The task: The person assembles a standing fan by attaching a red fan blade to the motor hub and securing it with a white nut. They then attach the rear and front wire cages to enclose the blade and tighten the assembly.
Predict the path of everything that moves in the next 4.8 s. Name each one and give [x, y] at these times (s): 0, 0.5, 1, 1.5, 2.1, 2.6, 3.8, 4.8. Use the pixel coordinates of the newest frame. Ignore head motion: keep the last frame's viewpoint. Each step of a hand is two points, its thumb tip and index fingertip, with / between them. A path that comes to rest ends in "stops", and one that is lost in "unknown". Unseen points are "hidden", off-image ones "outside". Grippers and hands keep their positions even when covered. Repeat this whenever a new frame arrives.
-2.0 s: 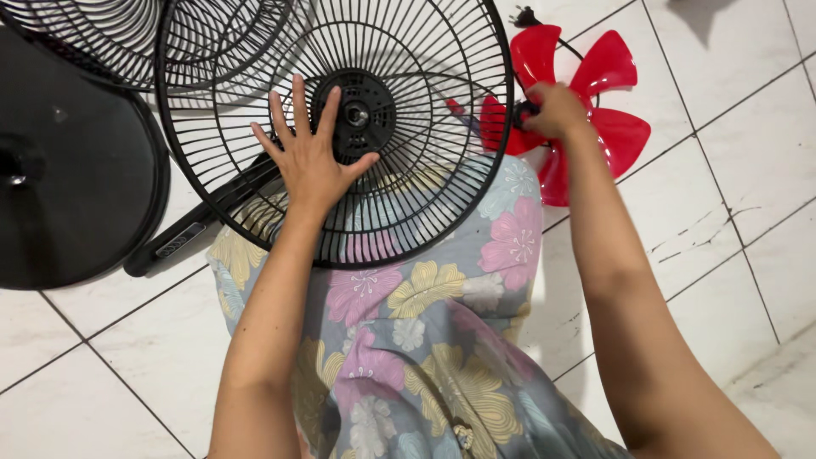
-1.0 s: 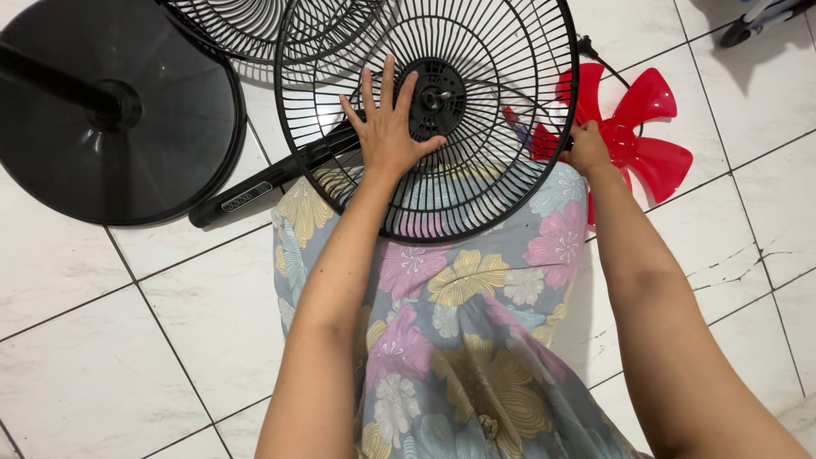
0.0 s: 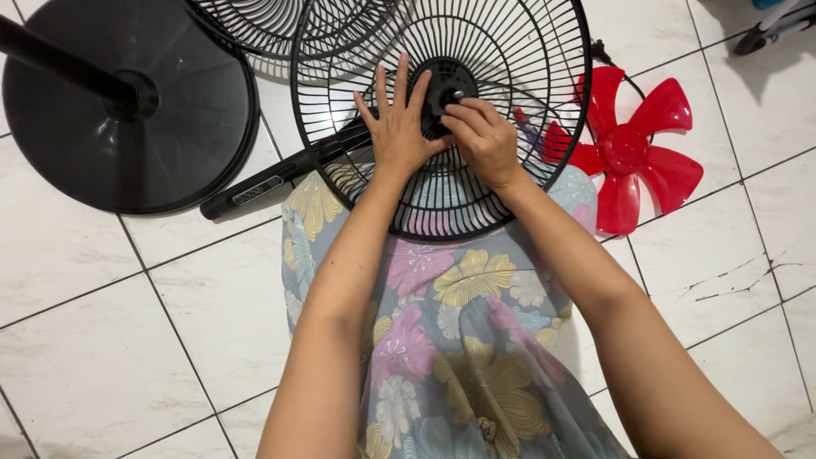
right hand: [453, 130]/[447, 115] [452, 127]/[449, 66] [455, 124]/[446, 80] [454, 132]/[466, 49] [489, 104]/[485, 71] [490, 111]/[490, 55] [456, 125]/[440, 79] [451, 131]/[459, 84]

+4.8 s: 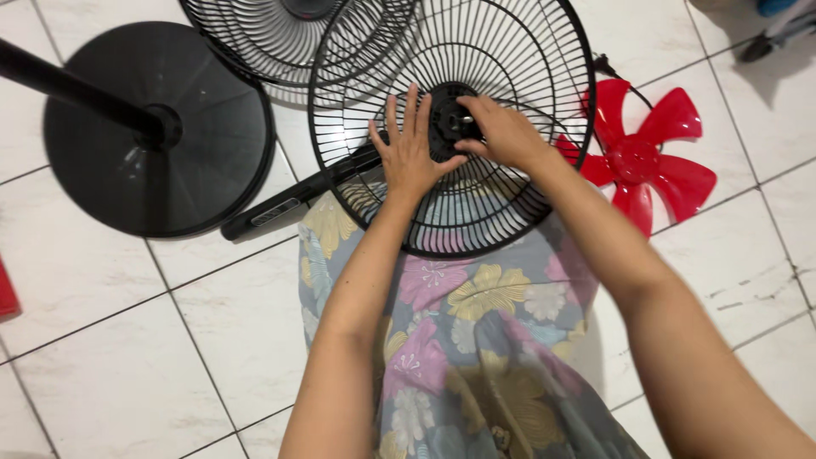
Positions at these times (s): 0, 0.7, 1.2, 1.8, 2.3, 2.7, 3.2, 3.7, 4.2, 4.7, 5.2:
black fan head with rear wire cage: [451, 120] [448, 121] [449, 123] [451, 120] [451, 123] [452, 122] [460, 118] [461, 124] [431, 118] [420, 119] [433, 118]
red fan blade: [634, 159] [634, 159] [634, 159] [634, 159] [634, 159] [634, 159] [634, 159] [634, 159] [629, 160] [635, 150] [722, 107]
left hand: [463, 161]/[423, 92] [460, 164]/[427, 91] [462, 166]/[428, 94] [464, 168]/[432, 91] [460, 170]/[434, 92] [459, 168]/[435, 91] [460, 167]/[441, 93] [332, 144]/[306, 113] [309, 154]/[293, 131] [300, 156]/[286, 136] [314, 157]/[300, 138]
right hand: [458, 148]/[465, 102] [441, 144]/[468, 113] [456, 151]/[462, 105] [449, 149]/[462, 106] [436, 138]/[467, 117] [436, 131]/[471, 120] [441, 126]/[481, 121] [536, 152]/[554, 144] [605, 161]/[637, 141] [597, 157]/[650, 127] [677, 105]/[764, 74]

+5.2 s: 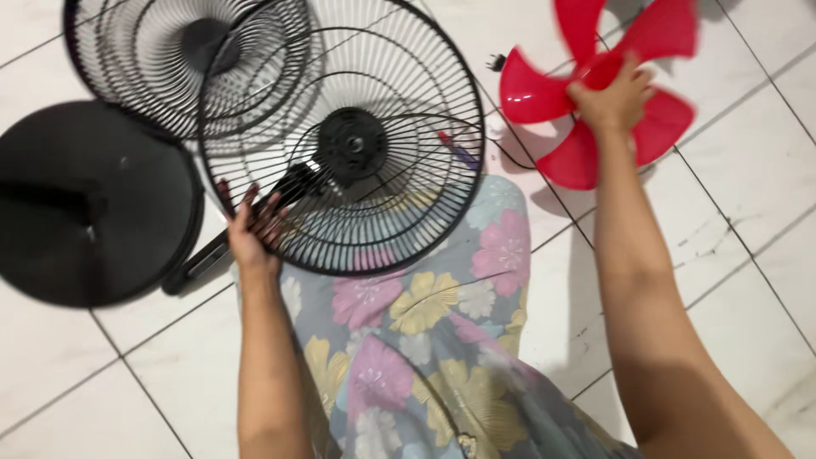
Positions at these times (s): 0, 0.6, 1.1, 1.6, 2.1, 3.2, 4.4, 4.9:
black fan head with rear wire cage: [352, 144] [345, 138] [349, 140] [352, 141] [352, 141] [344, 143] [364, 132] [360, 133]
red fan blade: [604, 87] [347, 140] [347, 147] [348, 147] [352, 146] [405, 88] [372, 124] [375, 122]
left hand: [240, 203]/[225, 187] [243, 203]/[230, 181] [252, 202]/[240, 181] [257, 205]/[240, 181] [257, 205]/[238, 180] [279, 196]/[258, 163] [277, 210]/[258, 175] [274, 206]/[238, 176]
right hand: [567, 92]/[630, 52] [358, 183]/[343, 87] [365, 182]/[342, 102] [367, 186]/[337, 110] [369, 181]/[343, 106] [409, 109]/[408, 55] [388, 163]/[356, 89] [389, 164]/[362, 89]

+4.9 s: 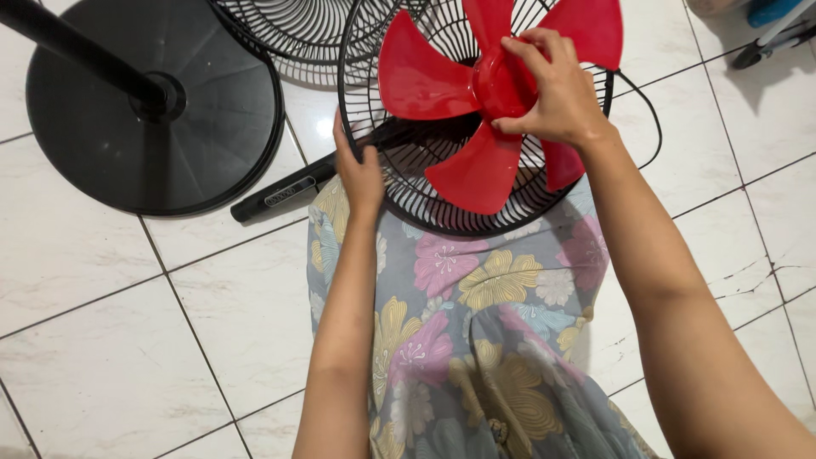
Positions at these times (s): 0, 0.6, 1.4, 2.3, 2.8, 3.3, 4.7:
black fan head with rear wire cage: [478, 92] [467, 106] [466, 107] [464, 107] [468, 102] [471, 105] [440, 96]
red fan blade: [507, 83] [526, 84] [501, 92] [500, 100] [494, 100] [489, 109] [475, 95]
left hand: [369, 147]/[342, 108] [489, 107]/[494, 96] [475, 109]/[474, 94] [465, 114]/[466, 101] [411, 161]/[418, 142] [349, 139]/[350, 132] [327, 137]/[327, 128]
right hand: [501, 131]/[505, 45] [523, 124]/[526, 43] [495, 141]/[497, 53] [497, 148]/[489, 61] [492, 150]/[486, 65] [490, 158]/[471, 80] [570, 129]/[569, 119]

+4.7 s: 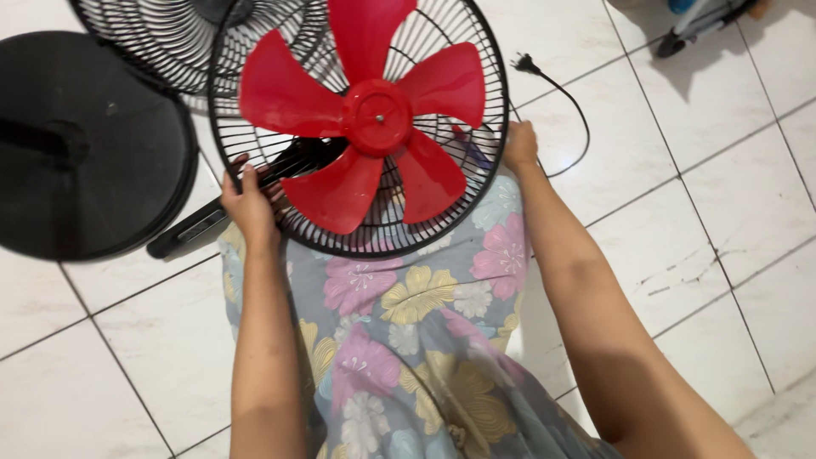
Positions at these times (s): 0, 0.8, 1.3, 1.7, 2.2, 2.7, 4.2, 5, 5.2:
white blade nut: hidden [373, 119] [379, 113] [378, 111] [377, 112] [384, 106] [387, 118] [386, 125] [413, 90]
left hand: [245, 165]/[246, 156] [257, 162]/[251, 145] [261, 160]/[255, 144] [259, 161]/[253, 144] [257, 162]/[250, 144] [325, 147]/[272, 106] [382, 165]/[381, 72] stops
right hand: [506, 133]/[504, 123] [386, 131]/[371, 112] [380, 113]/[391, 83] [373, 117]/[395, 107] [379, 131]/[379, 99] [377, 113]/[399, 98] [391, 131]/[407, 112] [395, 145]/[383, 110] [413, 110]/[407, 77]

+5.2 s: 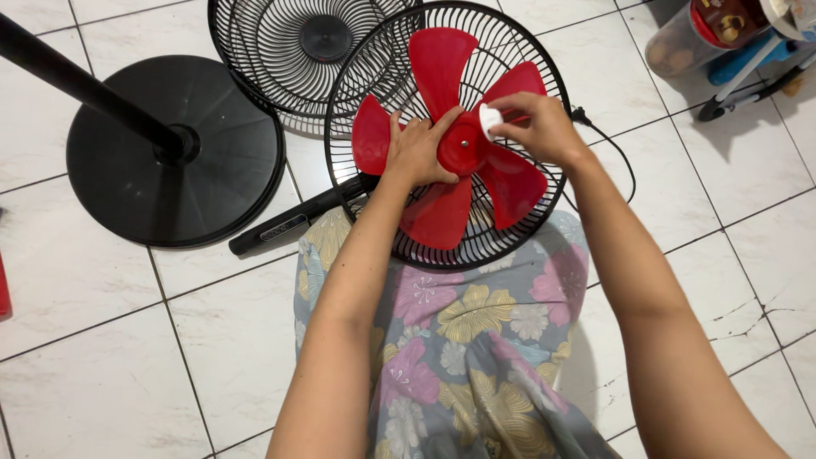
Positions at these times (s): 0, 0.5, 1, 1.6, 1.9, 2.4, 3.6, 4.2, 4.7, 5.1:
white blade nut: [490, 121] [462, 144] [464, 143] [463, 145] [462, 142] [467, 149] [467, 148] [463, 154] hidden hidden
right hand: [489, 137]/[485, 111] [478, 153]/[459, 137] [454, 146]/[471, 122] [466, 158]/[463, 139] [450, 156]/[483, 145] [464, 159]/[476, 127] [487, 145]/[488, 110] [495, 158]/[492, 115] [469, 211]/[481, 201] [446, 260]/[466, 216]

